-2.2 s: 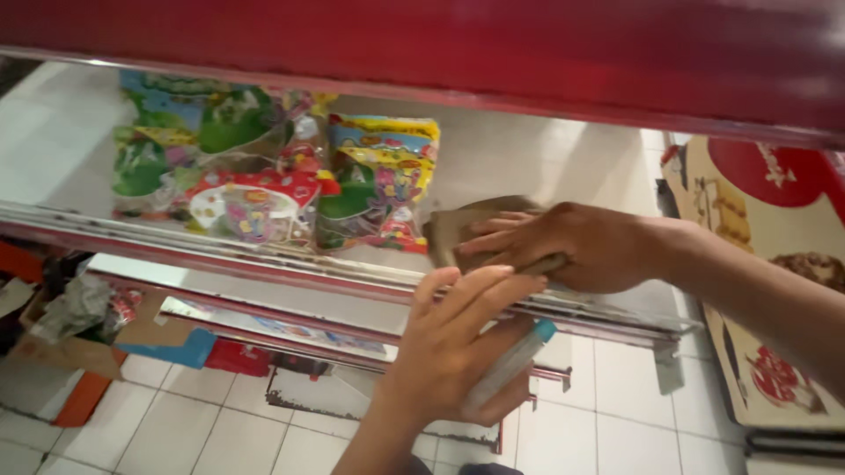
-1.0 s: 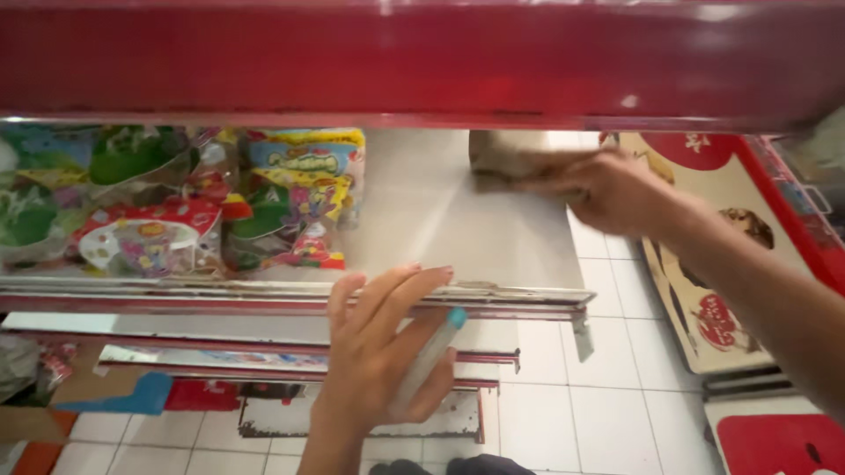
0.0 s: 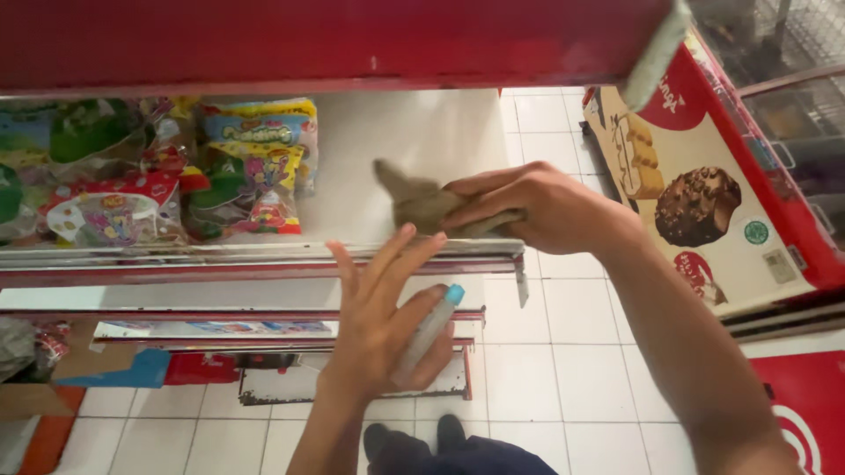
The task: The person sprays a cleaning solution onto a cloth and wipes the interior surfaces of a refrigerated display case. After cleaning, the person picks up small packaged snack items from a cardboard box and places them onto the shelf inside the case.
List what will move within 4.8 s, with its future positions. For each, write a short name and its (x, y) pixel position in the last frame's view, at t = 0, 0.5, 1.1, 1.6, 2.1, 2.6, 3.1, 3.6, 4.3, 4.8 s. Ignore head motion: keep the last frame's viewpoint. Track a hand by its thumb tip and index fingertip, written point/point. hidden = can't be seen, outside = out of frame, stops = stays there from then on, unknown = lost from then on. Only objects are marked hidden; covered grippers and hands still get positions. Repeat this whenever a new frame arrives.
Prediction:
olive-brown cleaning cloth: (429, 205) (509, 250) (473, 245) (445, 201) (461, 230) (451, 229) (406, 268) (355, 312) (422, 165) (393, 195)
blue spray bottle with white trigger head: (426, 336) (446, 363) (539, 367) (579, 313) (571, 338) (518, 374) (478, 425) (460, 460) (505, 406) (494, 411)
left hand: (442, 326)/(446, 297) (463, 358)/(469, 328) (547, 358)/(528, 325) (585, 300)/(547, 282) (574, 317)/(546, 298) (499, 332)/(492, 324) (456, 413)/(441, 406) (456, 450)/(421, 443) (505, 369)/(457, 369) (456, 343)/(444, 347)
right hand: (500, 222)/(461, 220) (514, 301)/(515, 256) (465, 311)/(460, 295) (456, 220)/(447, 215) (469, 273)/(464, 257) (468, 240)/(463, 243) (426, 328)/(410, 296) (384, 346)/(376, 352) (429, 244)/(415, 188) (439, 235)/(407, 207)

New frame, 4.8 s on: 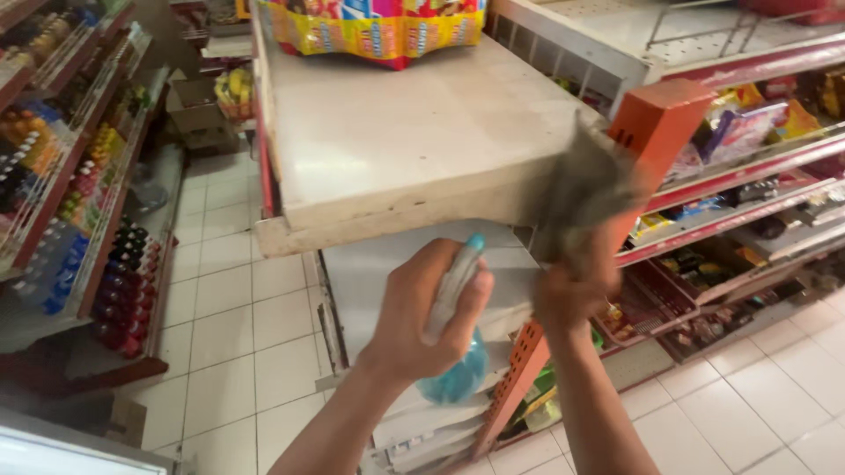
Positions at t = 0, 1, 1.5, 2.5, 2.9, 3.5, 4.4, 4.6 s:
olive-brown cleaning cloth: (584, 187) (450, 215) (481, 257) (238, 406) (320, 345) (386, 368) (469, 430) (481, 367)
blue spray bottle with white trigger head: (453, 336) (399, 402) outside outside (248, 407) (325, 355) (395, 387) (395, 358)
left hand: (484, 277)/(477, 276) (420, 383)/(406, 336) outside/(315, 426) (195, 452)/(205, 432) (267, 373)/(276, 367) (362, 338)/(369, 335) (419, 384)/(434, 373) (412, 352)/(426, 339)
right hand: (578, 249)/(582, 207) (479, 277)/(439, 241) (437, 320)/(447, 268) (253, 414)/(251, 388) (328, 369)/(322, 340) (386, 386)/(399, 368) (449, 440)/(479, 440) (443, 366)/(465, 350)

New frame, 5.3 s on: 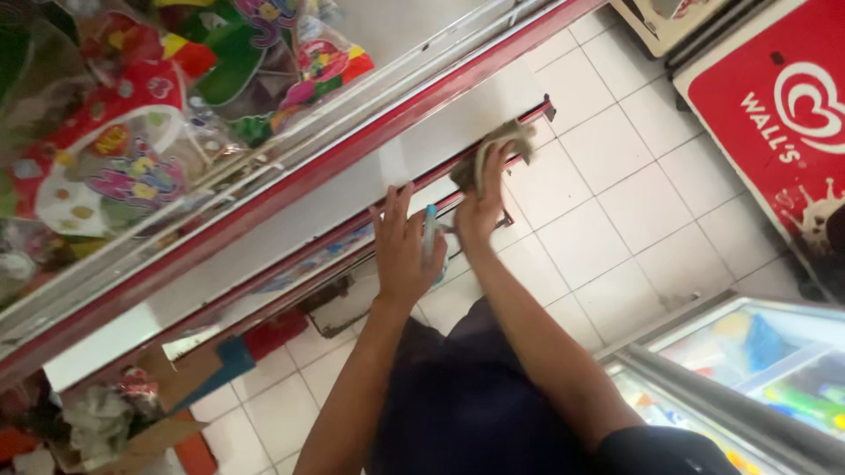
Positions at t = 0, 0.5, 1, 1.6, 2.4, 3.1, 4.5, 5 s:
olive-brown cleaning cloth: (492, 154) (546, 165) (471, 176) (373, 216) (216, 322) (239, 336) (256, 313) (157, 374)
blue spray bottle with white trigger head: (432, 244) (427, 248) (421, 250) (334, 309) (255, 415) (278, 427) (273, 435) (223, 445)
left hand: (440, 232)/(425, 212) (435, 239)/(417, 205) (431, 249)/(422, 224) (343, 305)/(329, 286) (237, 392)/(197, 385) (265, 396)/(215, 389) (250, 408)/(229, 398) (196, 419)/(135, 421)
right hand: (483, 188)/(497, 144) (551, 187)/(567, 157) (461, 220)/(468, 181) (371, 260)/(350, 237) (270, 351)/(216, 347) (277, 368)/(230, 358) (295, 338)/(249, 340) (198, 396)/(146, 401)

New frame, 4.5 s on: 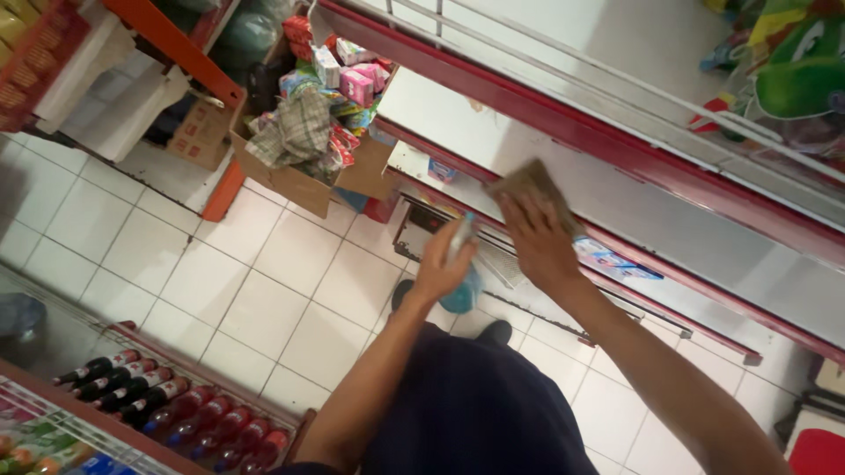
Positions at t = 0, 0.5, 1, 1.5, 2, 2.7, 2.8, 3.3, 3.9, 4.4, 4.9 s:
olive-brown cleaning cloth: (532, 195) (456, 147) (672, 261) (693, 391) (728, 364) (655, 302) (626, 284) (465, 206) (366, 303) (259, 263) (184, 171)
blue spray bottle with white trigger head: (461, 272) (432, 236) (574, 307) (614, 349) (611, 348) (557, 309) (540, 299) (423, 275) (320, 341) (202, 295) (95, 156)
left hand: (474, 241)/(470, 218) (440, 202)/(422, 155) (602, 298)/(623, 260) (669, 352)/(664, 346) (650, 346)/(653, 337) (581, 298)/(587, 285) (561, 285)/(567, 270) (437, 252)/(438, 235) (331, 308)/(323, 294) (212, 278)/(205, 254) (109, 146)/(107, 137)
right hand: (520, 238)/(505, 202) (446, 189)/(432, 152) (623, 285)/(640, 253) (719, 403)/(731, 392) (722, 353)/(713, 346) (633, 288)/(657, 290) (604, 274)/(628, 274) (457, 206)/(473, 186) (376, 307)/(370, 290) (272, 269)/(272, 250) (190, 175)/(199, 161)

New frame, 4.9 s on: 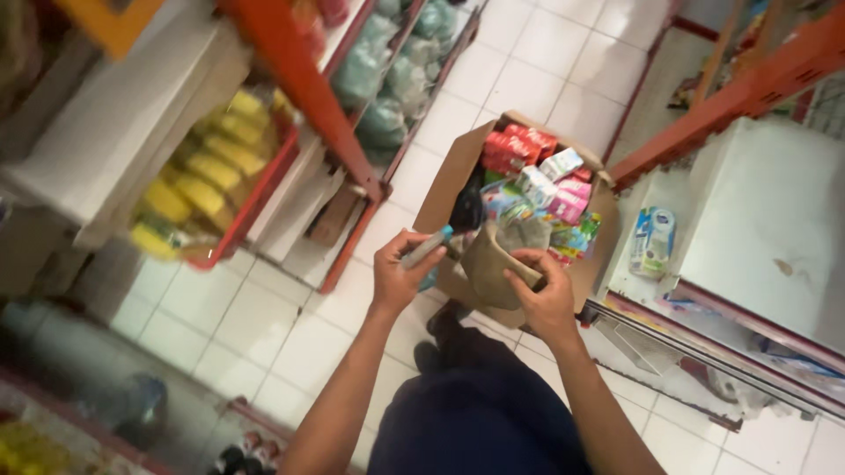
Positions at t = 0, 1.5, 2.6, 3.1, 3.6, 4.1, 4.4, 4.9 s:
olive-brown cleaning cloth: (496, 268) (480, 171) (444, 133) (447, 121) (454, 116) (468, 103) (459, 132) (459, 132)
blue spray bottle with white trigger head: (425, 261) (428, 135) (413, 149) hidden hidden hidden hidden hidden
open cardboard box of snacks: (522, 211) (522, 211) (522, 211) (522, 211) (522, 211) (522, 211) (482, 190) (483, 205)
left hand: (440, 251)/(433, 242) (443, 135)/(448, 128) (428, 150)/(427, 145) (433, 142)/(438, 126) (438, 138)/(445, 115) (461, 120)/(465, 106) (487, 107)/(499, 101) (495, 141)/(524, 129)
right hand: (506, 272)/(511, 257) (492, 186)/(506, 188) (425, 168)/(433, 156) (432, 158)/(445, 148) (469, 176)/(475, 174) (471, 173)/(484, 172) (469, 169)/(487, 175) (485, 169)/(496, 188)

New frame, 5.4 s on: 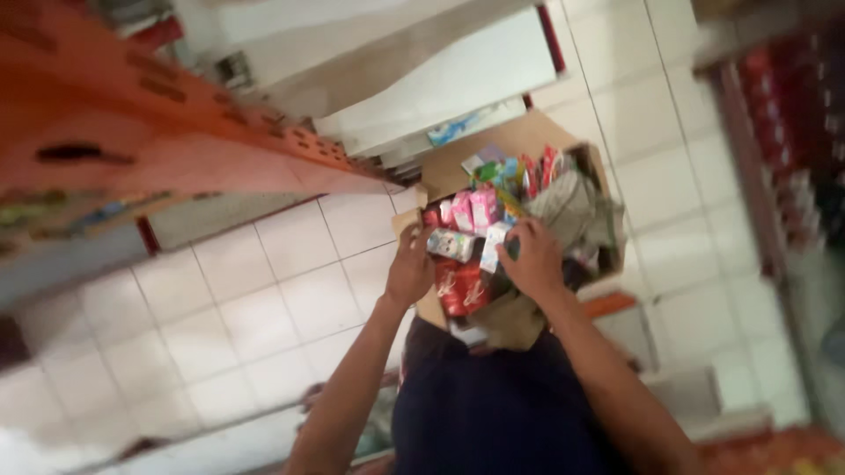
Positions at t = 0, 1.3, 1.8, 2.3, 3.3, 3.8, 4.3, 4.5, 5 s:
olive-brown cleaning cloth: (510, 321) (536, 199) (548, 175) (571, 214) (644, 199) (670, 217) (660, 168) (656, 162) (654, 136)
blue spray bottle with white trigger head: hidden hidden hidden hidden hidden (694, 229) (684, 181) (680, 173) (670, 152)
open cardboard box of snacks: (512, 231) (480, 145) (483, 140) (503, 163) (554, 170) (592, 170) (575, 139) (569, 137) (560, 120)
left hand: (426, 259)/(430, 228) (442, 197)/(421, 177) (455, 204)/(432, 189) (450, 212)/(439, 201) (514, 236)/(502, 213) (521, 227)/(516, 204) (515, 210)/(509, 187) (510, 215)/(504, 194) (497, 201)/(483, 189)
right hand: (500, 251)/(514, 239) (484, 246)/(503, 200) (518, 230)/(517, 188) (531, 256)/(535, 221) (602, 249)/(598, 215) (602, 263)/(617, 218) (607, 230)/(607, 187) (601, 229)/(600, 183) (589, 198)/(590, 160)

